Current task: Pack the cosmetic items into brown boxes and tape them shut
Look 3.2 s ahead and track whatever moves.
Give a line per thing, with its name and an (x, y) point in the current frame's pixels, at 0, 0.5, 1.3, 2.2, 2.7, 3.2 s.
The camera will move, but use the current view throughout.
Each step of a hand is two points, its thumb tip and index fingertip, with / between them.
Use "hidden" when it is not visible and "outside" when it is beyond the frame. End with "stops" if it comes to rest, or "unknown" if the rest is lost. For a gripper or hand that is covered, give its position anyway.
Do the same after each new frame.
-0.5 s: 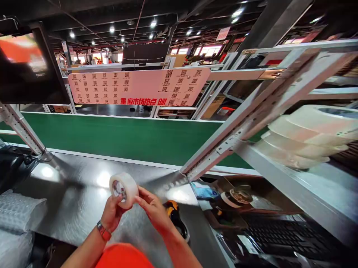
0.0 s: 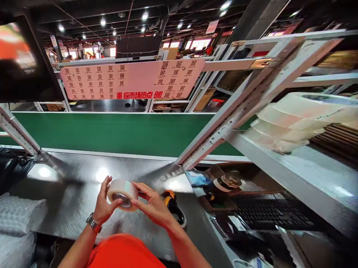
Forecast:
clear tape roll: (123, 195) (122, 198) (124, 203) (127, 201) (136, 235) (140, 225)
left hand: (122, 198)/(115, 180) (127, 199)/(122, 187) (131, 206)/(126, 193) (131, 205)/(125, 193) (132, 199)/(132, 202) unknown
right hand: (130, 200)/(128, 184) (134, 198)/(127, 193) unknown

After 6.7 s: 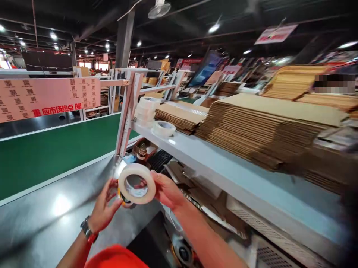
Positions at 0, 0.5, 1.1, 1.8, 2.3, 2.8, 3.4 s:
clear tape roll: (137, 184) (108, 193) (106, 217) (108, 231) (108, 231) (108, 228) (105, 245)
left hand: (120, 198)/(114, 177) (101, 194)/(106, 192) (110, 222)/(108, 199) (108, 226)/(105, 208) (106, 227)/(102, 208) (108, 224)/(103, 209) (101, 207)/(103, 213)
right hand: (150, 170)/(142, 177) (118, 187)/(112, 190) (110, 215)/(104, 203) (112, 219)/(114, 226) (113, 211)/(113, 215) (112, 202)/(113, 209) (102, 201)/(104, 205)

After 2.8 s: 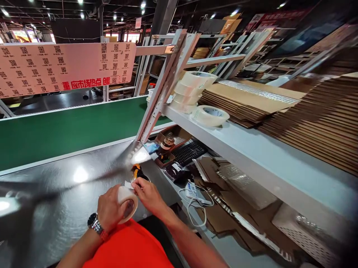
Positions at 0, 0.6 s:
clear tape roll: (126, 204) (123, 217)
left hand: (126, 200)/(122, 186) (121, 184)/(122, 190)
right hand: (132, 183)/(132, 189) (123, 180)/(124, 183)

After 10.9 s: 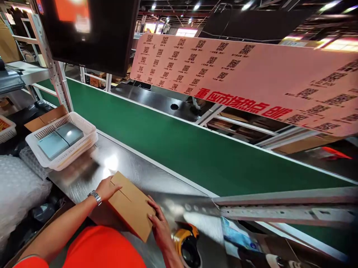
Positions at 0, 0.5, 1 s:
orange and black tape dispenser: (187, 246) (183, 230) (178, 213)
small brown cardboard box: (130, 206) (133, 207) (137, 214)
left hand: (121, 186)/(117, 178) (123, 189)/(119, 183) (130, 194)/(125, 186)

